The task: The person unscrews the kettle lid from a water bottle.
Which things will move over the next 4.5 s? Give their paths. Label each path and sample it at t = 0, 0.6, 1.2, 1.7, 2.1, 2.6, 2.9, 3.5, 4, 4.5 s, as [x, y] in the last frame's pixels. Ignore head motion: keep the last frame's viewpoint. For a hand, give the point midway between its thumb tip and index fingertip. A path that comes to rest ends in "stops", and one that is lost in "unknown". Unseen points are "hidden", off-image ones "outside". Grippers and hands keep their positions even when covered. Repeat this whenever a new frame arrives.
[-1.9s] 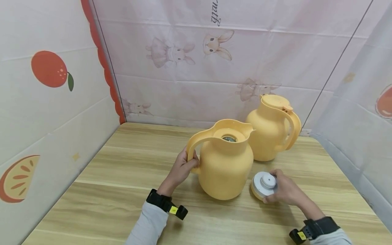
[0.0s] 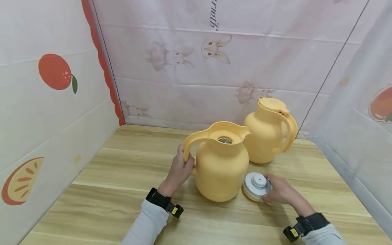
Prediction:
yellow thermos kettle: [221, 164] [214, 157] [208, 151] [203, 147] [201, 141] [195, 135] [192, 132] [188, 128] stops
yellow and white kettle lid: [256, 186] [248, 178] [239, 173] [234, 167] [230, 162] [224, 156] [219, 152] [215, 149] stops
left hand: [189, 155] [182, 152] [177, 148] [174, 145] [173, 141] [171, 138] [169, 135] [167, 132] stops
right hand: [259, 188] [251, 181] [242, 175] [237, 171] [232, 167] [227, 160] [220, 157] [216, 155] [216, 156] [216, 160]

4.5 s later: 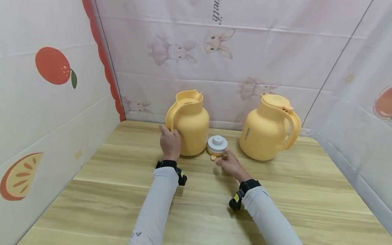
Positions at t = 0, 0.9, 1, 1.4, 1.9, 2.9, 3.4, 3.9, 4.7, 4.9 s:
left hand: [168, 128] [170, 133] [170, 135] [173, 147] [183, 157] [204, 167] [216, 168] [224, 171] [232, 171] [234, 171]
right hand: [217, 156] [216, 158] [216, 158] [219, 160] [224, 157] [245, 153] [257, 151] [271, 149] [290, 137] [286, 133]

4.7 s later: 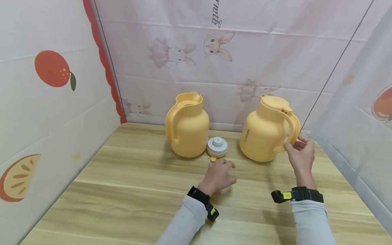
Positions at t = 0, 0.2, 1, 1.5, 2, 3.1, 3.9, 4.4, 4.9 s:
yellow thermos kettle: [265, 133] [265, 133] [265, 133] [265, 133] [264, 136] [260, 145] [255, 150] [251, 153] [245, 155]
yellow kettle lid with orange tab: [276, 103] [276, 103] [276, 103] [276, 103] [275, 106] [270, 114] [265, 119] [260, 121] [254, 124]
left hand: [232, 172] [233, 172] [237, 171] [237, 172] [234, 171] [227, 174] [221, 174] [217, 171] [210, 172]
right hand: [289, 138] [286, 135] [288, 130] [288, 130] [291, 132] [290, 143] [287, 150] [283, 152] [278, 154]

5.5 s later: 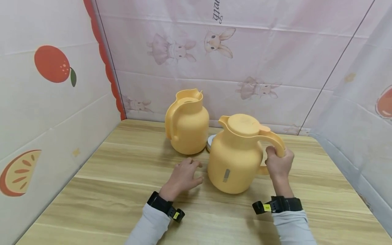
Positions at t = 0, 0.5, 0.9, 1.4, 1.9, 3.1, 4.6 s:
yellow thermos kettle: [236, 157] [231, 158] [226, 160] [221, 161] [220, 163] stops
yellow kettle lid with orange tab: [244, 125] [237, 126] [232, 127] [227, 127] [226, 130] [226, 131] [230, 130]
left hand: [200, 172] [194, 172] [191, 173] [186, 172] [185, 171] [197, 146] [227, 135]
right hand: [268, 154] [263, 154] [258, 154] [253, 154] stops

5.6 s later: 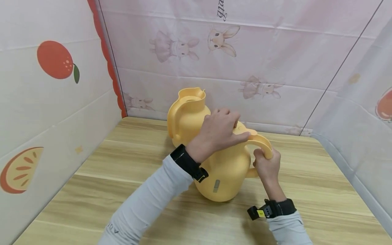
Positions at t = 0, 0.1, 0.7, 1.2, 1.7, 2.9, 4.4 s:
left hand: [237, 132] [238, 131] [240, 129] [239, 131] [239, 131] [237, 123] [225, 116]

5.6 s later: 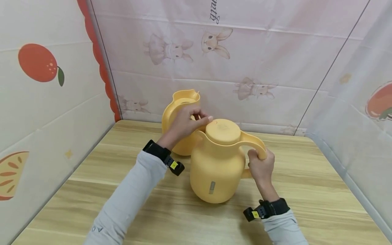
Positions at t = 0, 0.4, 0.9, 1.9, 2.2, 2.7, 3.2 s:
yellow kettle lid with orange tab: [223, 131] [223, 130] [223, 130] [225, 131] [225, 131] [230, 129] [231, 131]
left hand: [207, 120] [205, 123] [203, 128] [211, 144] [217, 147] [227, 146] [235, 142]

